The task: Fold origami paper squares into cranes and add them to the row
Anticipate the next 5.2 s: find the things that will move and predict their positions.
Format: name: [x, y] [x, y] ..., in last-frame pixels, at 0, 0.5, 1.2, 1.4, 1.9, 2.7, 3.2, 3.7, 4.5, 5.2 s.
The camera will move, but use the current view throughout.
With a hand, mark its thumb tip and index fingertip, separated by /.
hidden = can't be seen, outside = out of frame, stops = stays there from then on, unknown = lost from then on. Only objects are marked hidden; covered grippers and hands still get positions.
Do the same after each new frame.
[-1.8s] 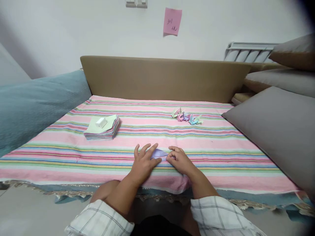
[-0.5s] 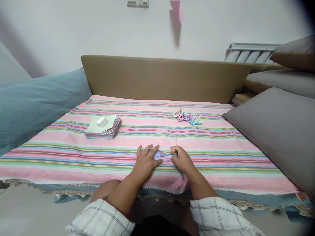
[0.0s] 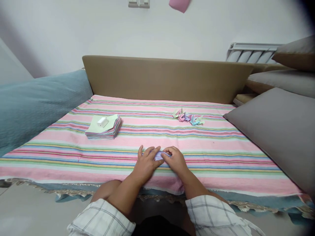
lavender folded origami paper: [159, 156] [161, 157] [162, 158] [162, 157] [163, 158] [162, 158] [161, 158] [158, 159] [152, 157] [152, 157]
left hand: [157, 161]/[165, 160] [160, 163]/[165, 162] [158, 161]/[165, 161] [158, 161]/[165, 160] [156, 160]/[164, 159] [154, 160]/[162, 155] [153, 160]/[160, 153] [153, 159]/[159, 153] [145, 154]/[148, 153] [148, 157]/[148, 156]
right hand: [163, 154]/[163, 153] [168, 156]/[165, 154] [169, 156]/[164, 155] [169, 157]/[163, 155] [167, 158]/[164, 156] [168, 158]/[165, 157] [170, 158]/[168, 159] [163, 162]/[156, 152] [160, 160]/[153, 154] [160, 159]/[154, 154]

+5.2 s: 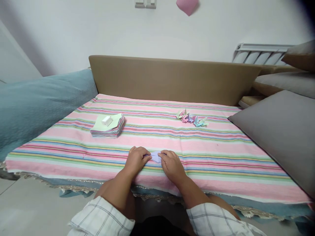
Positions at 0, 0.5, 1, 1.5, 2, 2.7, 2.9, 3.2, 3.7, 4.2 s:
lavender folded origami paper: [155, 157] [155, 156] [154, 156] [159, 161] [158, 162] [158, 163] [158, 160] [157, 164] [154, 162] [154, 164]
left hand: [151, 157]/[150, 156] [150, 156]/[150, 155] [152, 160]/[145, 160] [154, 159]/[152, 159] [155, 156]/[154, 156] [155, 159]/[155, 157] [159, 157]/[156, 155] [160, 158]/[159, 154] [155, 152]/[152, 152] [156, 154]/[153, 153]
right hand: [162, 159]/[157, 154] [160, 158]/[157, 155] [161, 158]/[158, 154] [163, 155]/[160, 150] [162, 156]/[160, 157] [162, 157]/[161, 157] [161, 156]/[162, 156] [159, 158]/[161, 155] [157, 160]/[157, 163] [157, 159]/[156, 162]

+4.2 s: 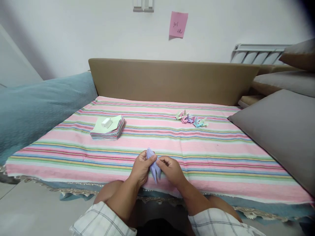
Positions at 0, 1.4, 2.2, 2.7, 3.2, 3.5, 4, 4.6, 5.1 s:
lavender folded origami paper: [155, 166] [160, 169] [158, 171] [158, 172] [158, 173] [158, 171] [156, 169] [156, 169] [159, 162]
left hand: [157, 156]/[153, 155] [159, 157]/[157, 156] [158, 156]/[156, 159] [156, 155]/[154, 158] [155, 153]/[154, 158] [158, 156]/[156, 160] [155, 153]/[152, 158] [158, 156]/[155, 161] [150, 149]/[159, 157]
right hand: [157, 161]/[156, 164] [160, 157]/[159, 158] [159, 159]/[156, 161] [158, 159]/[157, 163] [158, 159]/[156, 163] [158, 160]/[156, 162] [157, 160]/[156, 165] [157, 160]/[157, 165] [162, 156]/[160, 159]

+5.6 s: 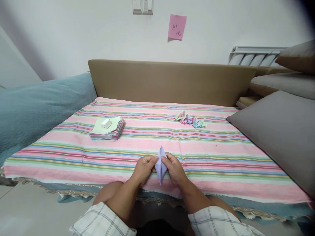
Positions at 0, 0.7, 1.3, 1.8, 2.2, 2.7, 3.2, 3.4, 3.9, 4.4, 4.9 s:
lavender folded origami paper: [161, 165] [164, 169] [164, 171] [163, 170] [164, 171] [165, 172] [166, 172] [165, 171] [162, 174] [162, 173] [165, 167]
left hand: [159, 157]/[158, 167] [162, 162]/[158, 171] [163, 164]/[158, 172] [163, 162]/[158, 172] [163, 163]/[158, 172] [163, 164]/[160, 172] [164, 166]/[162, 172] [162, 164]/[160, 172] [164, 162]/[162, 164] [163, 162]/[162, 164] [164, 164]/[164, 162]
right hand: [161, 157]/[159, 158] [164, 155]/[164, 158] [166, 155]/[166, 159] [163, 157]/[161, 155] [164, 157]/[162, 157] [164, 156]/[164, 157] [168, 153]/[166, 159] [167, 153]/[163, 157] [162, 157]/[162, 163] [163, 155]/[162, 160] [169, 151]/[167, 154]

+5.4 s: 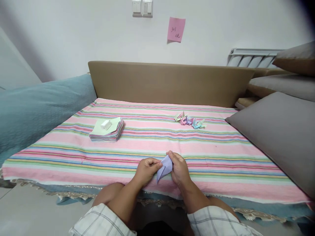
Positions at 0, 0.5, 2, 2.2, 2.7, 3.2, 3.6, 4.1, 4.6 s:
lavender folded origami paper: [165, 167] [165, 167] [163, 159] [163, 159] [165, 158] [165, 158] [160, 160] [153, 159] [152, 158]
left hand: [164, 164]/[163, 164] [163, 164]/[160, 166] [165, 183]/[164, 160] [164, 183]/[162, 160] [165, 183]/[163, 160] [165, 183]/[163, 160] [162, 178]/[162, 159] [148, 159]/[149, 160] [147, 158]/[148, 160]
right hand: [169, 152]/[167, 155] [171, 151]/[168, 154] [169, 154]/[168, 157] [169, 155]/[168, 157] [166, 161]/[168, 149] [175, 159]/[170, 149] [164, 162]/[158, 153] [162, 164]/[154, 157] [161, 165]/[152, 159]

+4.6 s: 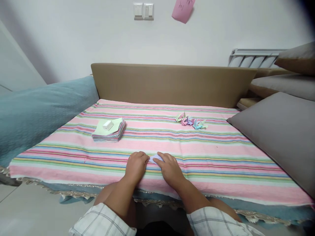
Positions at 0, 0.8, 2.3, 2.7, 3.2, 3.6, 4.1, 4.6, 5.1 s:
left hand: [148, 158]/[150, 160] [144, 165]/[151, 157] [147, 174]/[152, 163] [148, 174]/[147, 162] [147, 162]/[151, 158] [145, 164]/[150, 158] [146, 166]/[154, 159] [146, 165]/[153, 158] [147, 158]/[147, 159]

